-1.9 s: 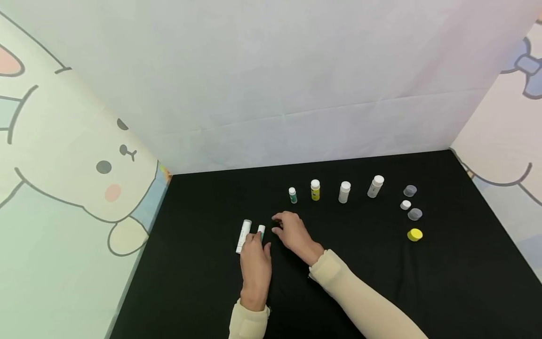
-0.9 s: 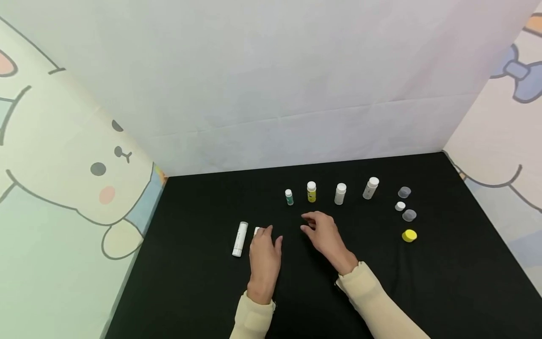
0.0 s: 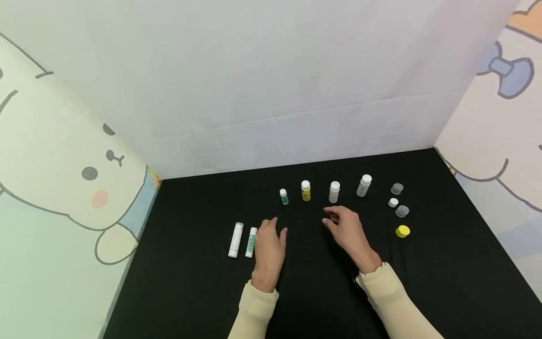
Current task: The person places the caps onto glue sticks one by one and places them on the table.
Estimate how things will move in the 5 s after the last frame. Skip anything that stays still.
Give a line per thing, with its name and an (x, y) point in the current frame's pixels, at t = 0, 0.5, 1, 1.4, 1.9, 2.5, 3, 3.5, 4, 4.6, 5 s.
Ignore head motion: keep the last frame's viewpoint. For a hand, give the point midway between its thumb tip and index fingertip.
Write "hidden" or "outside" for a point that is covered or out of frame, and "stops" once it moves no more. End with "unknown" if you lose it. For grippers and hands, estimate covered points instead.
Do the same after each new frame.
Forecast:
left hand: (282, 226) (283, 224) (285, 221) (286, 216) (287, 210) (284, 204) (285, 201) stops
right hand: (327, 217) (342, 216) (358, 213) (371, 211) (383, 208) (401, 207) (409, 209) (408, 209) (408, 208) (402, 203) (398, 203)

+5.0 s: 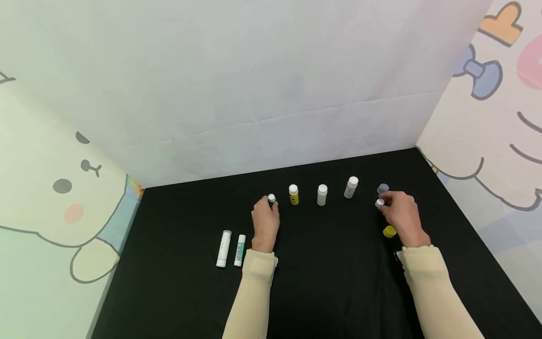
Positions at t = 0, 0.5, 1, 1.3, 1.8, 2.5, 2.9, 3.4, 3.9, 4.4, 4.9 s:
green and white glue stick: (272, 202) (275, 203) (276, 206) (276, 208) (279, 213) (279, 222) (279, 226) (275, 230) (272, 234) stops
small white cap: (380, 202) (380, 202) (376, 201) (372, 202) (363, 203) (350, 206) (341, 208) (331, 212) (318, 216) (309, 218) (299, 223)
left hand: (275, 204) (279, 207) (280, 210) (280, 212) (282, 215) (282, 224) (281, 228) (277, 233) (274, 236) (273, 238) (272, 241)
right hand: (384, 203) (383, 202) (381, 200) (376, 201) (367, 201) (355, 205) (347, 208) (335, 212) (322, 216) (313, 219) (300, 223)

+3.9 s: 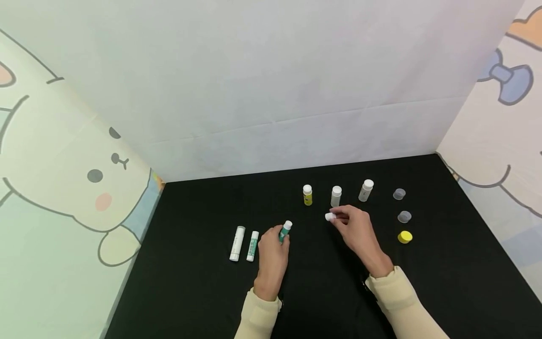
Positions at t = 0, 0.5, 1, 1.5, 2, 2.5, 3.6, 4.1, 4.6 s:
green and white glue stick: (285, 232) (283, 233) (283, 235) (280, 238) (279, 241) (279, 243) (283, 245) stops
small white cap: (330, 217) (321, 218) (311, 222) (298, 227) (292, 231) (290, 232) stops
left hand: (286, 234) (285, 235) (284, 239) (281, 242) (281, 244) (282, 245) (287, 248) stops
right hand: (334, 217) (325, 219) (312, 223) (300, 229) (293, 233) (292, 234) (291, 238) stops

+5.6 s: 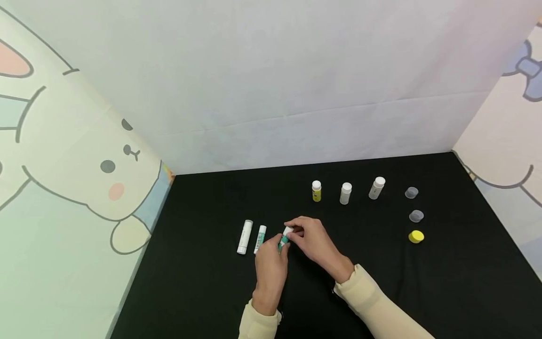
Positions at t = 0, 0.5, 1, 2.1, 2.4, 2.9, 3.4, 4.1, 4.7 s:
small white cap: (288, 231) (283, 231) (280, 232) stops
left hand: (287, 244) (279, 244) (274, 246) (273, 249) (273, 249) (272, 250) (272, 248) (273, 246) (283, 238)
right hand: (286, 233) (282, 232) (278, 233) (272, 235) (272, 235) (273, 236) (274, 236) (280, 233) (301, 225)

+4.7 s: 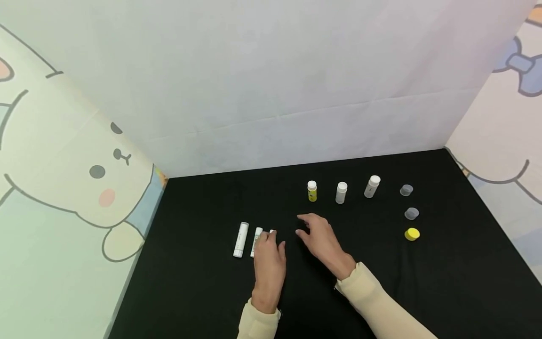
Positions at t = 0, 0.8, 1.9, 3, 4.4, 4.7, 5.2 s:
left hand: (280, 240) (290, 233) (301, 226) (309, 214) (314, 198) stops
right hand: (298, 226) (321, 222) (364, 221) (404, 224) (422, 233) stops

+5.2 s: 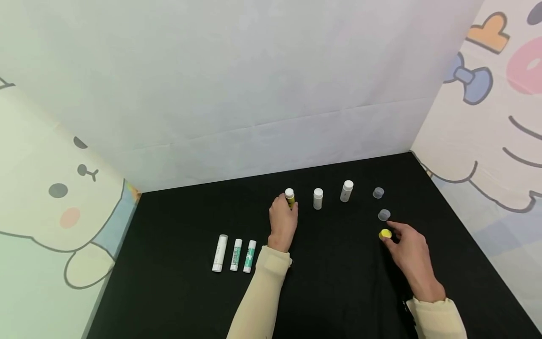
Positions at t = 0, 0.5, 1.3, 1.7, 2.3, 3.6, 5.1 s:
yellow glue stick: (290, 198) (290, 198) (290, 199) (290, 202) (288, 208) (285, 224) (277, 238)
yellow cap: (385, 234) (385, 235) (385, 234) (382, 232) (376, 231) (355, 228) (323, 225)
left hand: (293, 201) (292, 201) (291, 203) (291, 206) (290, 213) (287, 230) (279, 244)
right hand: (391, 233) (385, 236) (388, 236) (385, 234) (379, 232) (357, 228) (325, 226)

